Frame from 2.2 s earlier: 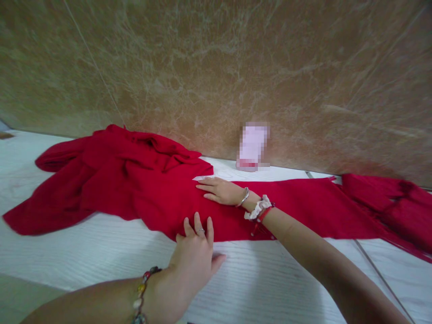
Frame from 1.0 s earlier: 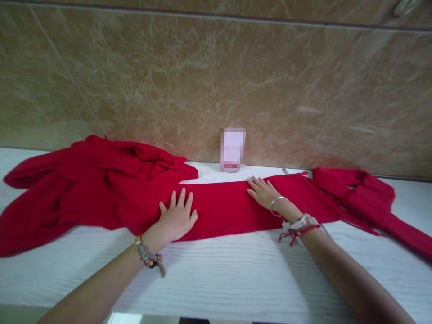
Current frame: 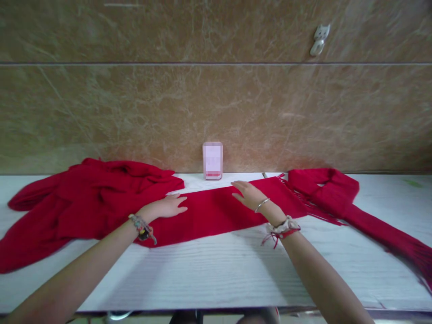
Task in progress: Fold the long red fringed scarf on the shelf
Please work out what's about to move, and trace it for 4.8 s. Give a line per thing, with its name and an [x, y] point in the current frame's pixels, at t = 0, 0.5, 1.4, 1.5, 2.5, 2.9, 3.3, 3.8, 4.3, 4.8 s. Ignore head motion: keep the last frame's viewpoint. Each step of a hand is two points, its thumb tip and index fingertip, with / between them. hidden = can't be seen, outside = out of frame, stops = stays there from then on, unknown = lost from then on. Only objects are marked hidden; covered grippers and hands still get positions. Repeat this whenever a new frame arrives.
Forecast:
long red fringed scarf: [196, 214] [202, 213] [204, 209] [208, 204] [247, 202] [251, 203] [229, 196] [210, 199] [201, 202] [201, 205]
left hand: [186, 209]/[187, 199] [209, 195]/[210, 193] [214, 189]/[212, 186] [217, 182]/[216, 179] [273, 178]/[276, 177] [276, 176]/[279, 175] [276, 179]/[278, 183] [260, 193]/[258, 184] [243, 211]/[245, 200] [244, 211]/[245, 199]
right hand: [234, 195]/[231, 186] [218, 228]/[215, 228] [211, 227]/[211, 230] [219, 221]/[217, 221] [305, 205]/[295, 203] [310, 207]/[296, 200] [305, 215]/[290, 208] [273, 204]/[270, 192] [262, 202]/[259, 192] [272, 192]/[270, 186]

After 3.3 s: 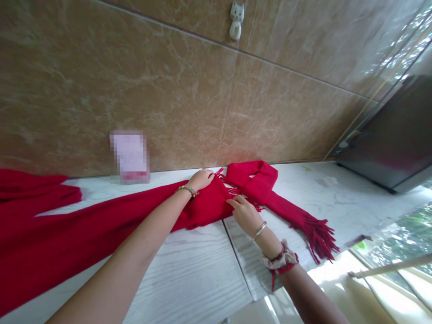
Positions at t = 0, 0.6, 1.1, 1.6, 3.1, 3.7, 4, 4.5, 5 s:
long red fringed scarf: [155, 202] [116, 214] [108, 218] [115, 221] [100, 216] [109, 218] [107, 217] [67, 231] [72, 237]
left hand: [213, 175]/[215, 178] [190, 193]/[192, 182] [169, 219]/[175, 204] [170, 219]/[175, 203] [82, 244]/[120, 231] [78, 236]/[107, 223] [81, 232]/[107, 220] outside/[31, 198] [47, 252]/[82, 209]
right hand: [235, 209]/[224, 203] [201, 205]/[200, 191] [195, 203]/[194, 192] [208, 189]/[208, 183] [171, 214]/[167, 203] [159, 229]/[154, 233] [157, 223]/[157, 229] [158, 220]/[166, 228] [160, 215]/[167, 221]

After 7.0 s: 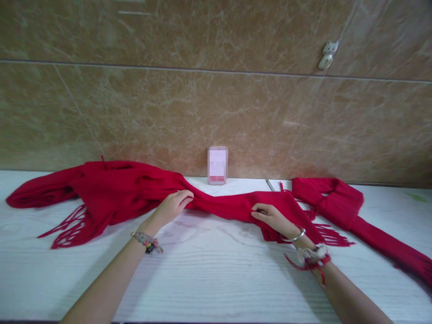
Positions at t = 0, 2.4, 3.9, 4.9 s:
long red fringed scarf: [197, 199] [189, 207] [197, 219] [198, 219]
right hand: [250, 213]/[252, 217] [248, 234]/[246, 230] [223, 237]/[215, 240] [221, 246]/[212, 245]

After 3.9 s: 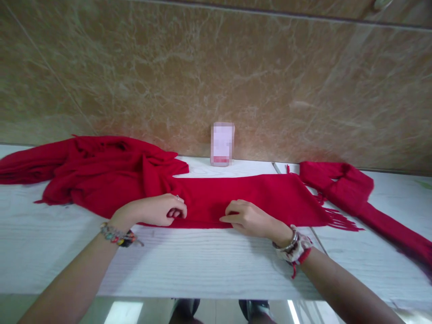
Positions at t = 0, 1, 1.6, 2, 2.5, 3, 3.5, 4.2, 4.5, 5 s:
long red fringed scarf: [199, 202] [200, 201] [207, 206] [212, 203] [212, 203] [215, 203] stops
left hand: [166, 218]/[182, 225] [192, 204]/[196, 193] [209, 203]/[214, 191] [211, 195]/[207, 181] [211, 196]/[208, 182] [215, 200]/[214, 184] [215, 199]/[212, 183] unknown
right hand: [227, 221]/[219, 222] [225, 229]/[215, 227] [227, 232]/[217, 228] [229, 210]/[221, 206] [237, 200]/[237, 185] [252, 192]/[246, 182] [237, 195]/[232, 183] [246, 192]/[242, 181] [267, 186]/[264, 178] [243, 196]/[240, 183]

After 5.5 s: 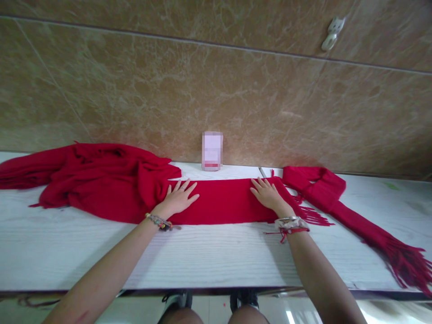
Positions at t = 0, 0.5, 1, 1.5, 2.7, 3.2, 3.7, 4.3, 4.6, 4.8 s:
long red fringed scarf: [203, 202] [197, 205] [189, 202] [188, 203] [185, 203] [185, 204] [186, 203] [190, 203] [189, 202] [193, 205]
left hand: [199, 196]/[196, 184] [199, 202]/[202, 189] [139, 164]/[138, 161] [123, 168]/[133, 159] [71, 147]/[84, 145] [49, 190]/[72, 183] [163, 202]/[166, 189] [183, 192]/[184, 182] [169, 187]/[174, 176] [190, 198]/[194, 187]
right hand: [251, 189]/[250, 180] [210, 215]/[206, 200] stops

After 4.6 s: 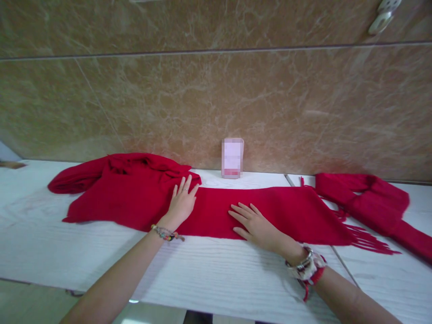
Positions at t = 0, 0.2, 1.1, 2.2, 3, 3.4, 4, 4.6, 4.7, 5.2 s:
left hand: [189, 196]/[194, 185] [210, 208]/[213, 196] [211, 208]/[208, 193] [210, 207]/[207, 193] unknown
right hand: [232, 229]/[225, 213] [231, 230]/[225, 213] [240, 220]/[240, 203] [277, 201]/[274, 197] [257, 216]/[254, 202] [298, 207]/[296, 197] [292, 199]/[288, 193] [226, 238]/[221, 233] [226, 235]/[222, 234] [222, 232]/[218, 230]

